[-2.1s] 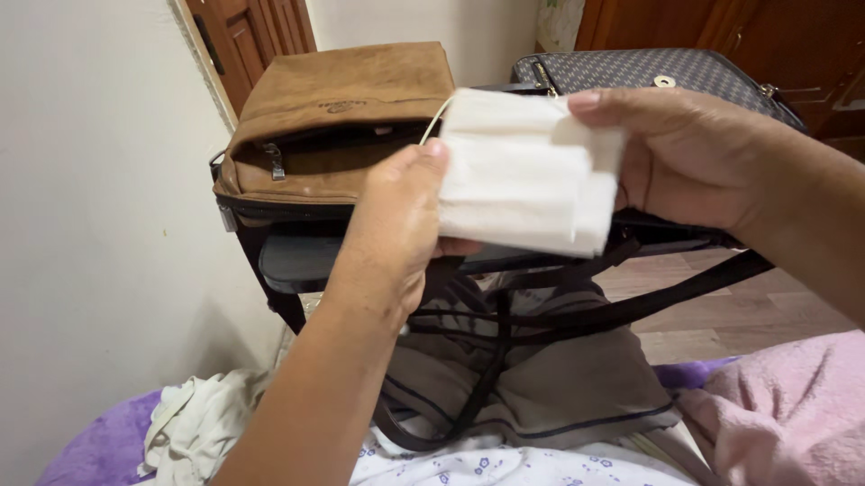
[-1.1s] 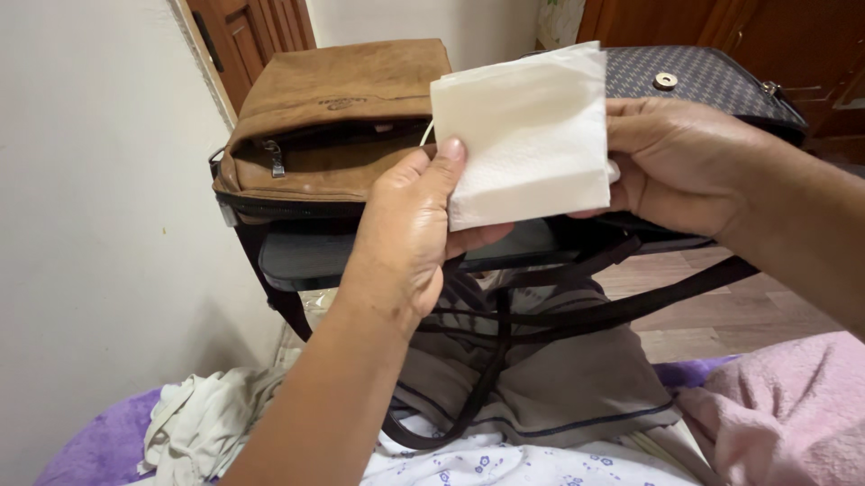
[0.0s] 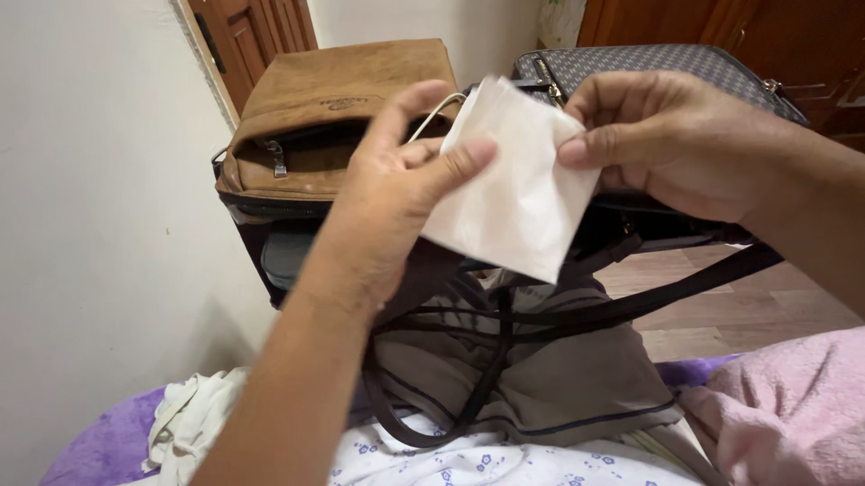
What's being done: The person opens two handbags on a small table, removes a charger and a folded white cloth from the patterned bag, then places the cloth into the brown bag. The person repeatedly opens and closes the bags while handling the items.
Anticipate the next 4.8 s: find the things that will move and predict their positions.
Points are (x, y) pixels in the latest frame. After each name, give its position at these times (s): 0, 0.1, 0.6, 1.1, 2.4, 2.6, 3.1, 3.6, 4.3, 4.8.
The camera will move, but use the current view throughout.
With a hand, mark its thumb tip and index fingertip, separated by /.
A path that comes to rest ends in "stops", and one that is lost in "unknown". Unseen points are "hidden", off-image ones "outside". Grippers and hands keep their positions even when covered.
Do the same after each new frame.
folded white cloth: (514, 178) (512, 186) (504, 217) (510, 210) (518, 209) (526, 207) (530, 242) (507, 198) (520, 209) (500, 201)
left hand: (484, 143)/(449, 93) (502, 181)/(467, 107) (514, 170)/(499, 139) (500, 169)/(495, 133) (494, 167)/(490, 137) (492, 152)/(486, 101) (510, 152)/(483, 192) (468, 115)/(462, 154) (491, 126)/(501, 146) (452, 102)/(469, 127)
right hand: (570, 146)/(563, 134) (564, 156)/(557, 146) (543, 172)/(532, 170) (543, 151)/(538, 150) (529, 181)/(503, 162) (535, 164)/(508, 150) (517, 194)/(506, 181) (535, 154)/(520, 124) (531, 153)/(521, 157) (544, 129)/(539, 163)

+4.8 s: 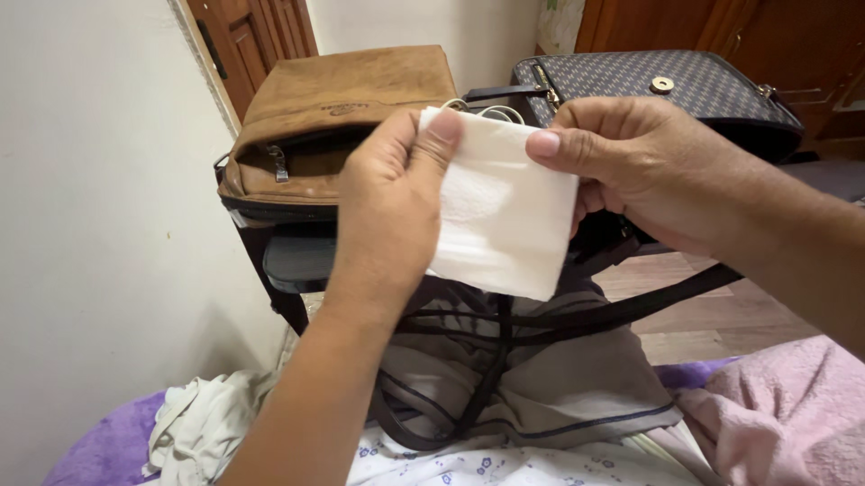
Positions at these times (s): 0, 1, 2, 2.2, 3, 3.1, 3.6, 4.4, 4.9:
folded white cloth: (500, 205) (498, 202) (459, 185) (460, 180) (336, 171) (335, 174) (340, 171) (323, 161) (332, 162)
left hand: (453, 109)/(469, 133) (439, 111)/(443, 146) (406, 121)/(400, 95) (428, 183)/(431, 142) (299, 173)/(300, 158) (304, 173)/(306, 162) (299, 185)/(308, 145) (287, 177)/(295, 168) (333, 206)/(323, 161)
right hand: (542, 134)/(538, 168) (551, 125)/(541, 121) (499, 195)/(481, 140) (495, 186)/(482, 135) (374, 156)/(373, 147) (373, 150)/(373, 141) (380, 145)/(381, 139) (412, 116)/(394, 117) (401, 126)/(395, 110)

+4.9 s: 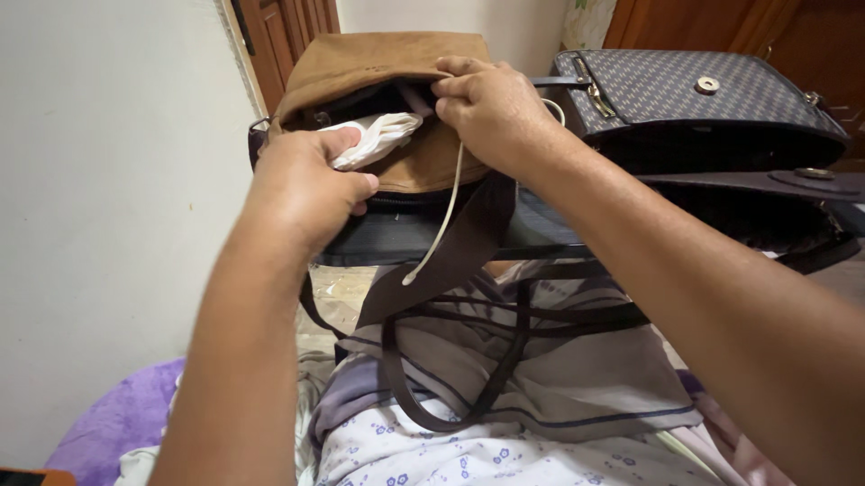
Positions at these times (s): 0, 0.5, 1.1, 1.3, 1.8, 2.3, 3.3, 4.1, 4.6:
folded white cloth: (374, 138) (378, 111) (384, 120) (391, 120) (400, 109) (402, 107) hidden hidden hidden
left hand: (373, 183)/(364, 137) (372, 128)/(362, 103) (362, 118)/(349, 130) (365, 112)/(370, 135) (378, 95)/(389, 126) (304, 40)/(382, 96) (317, 38)/(376, 73) (296, 42)/(352, 84) (402, 63)/(441, 87)
right hand: (444, 107)/(438, 90) (443, 106)/(436, 92) (447, 119)/(436, 100) (446, 120)/(433, 100) (448, 123)/(438, 105) (446, 132)/(434, 109) (447, 146)/(437, 109) (447, 146)/(440, 108) (514, 170)/(507, 105)

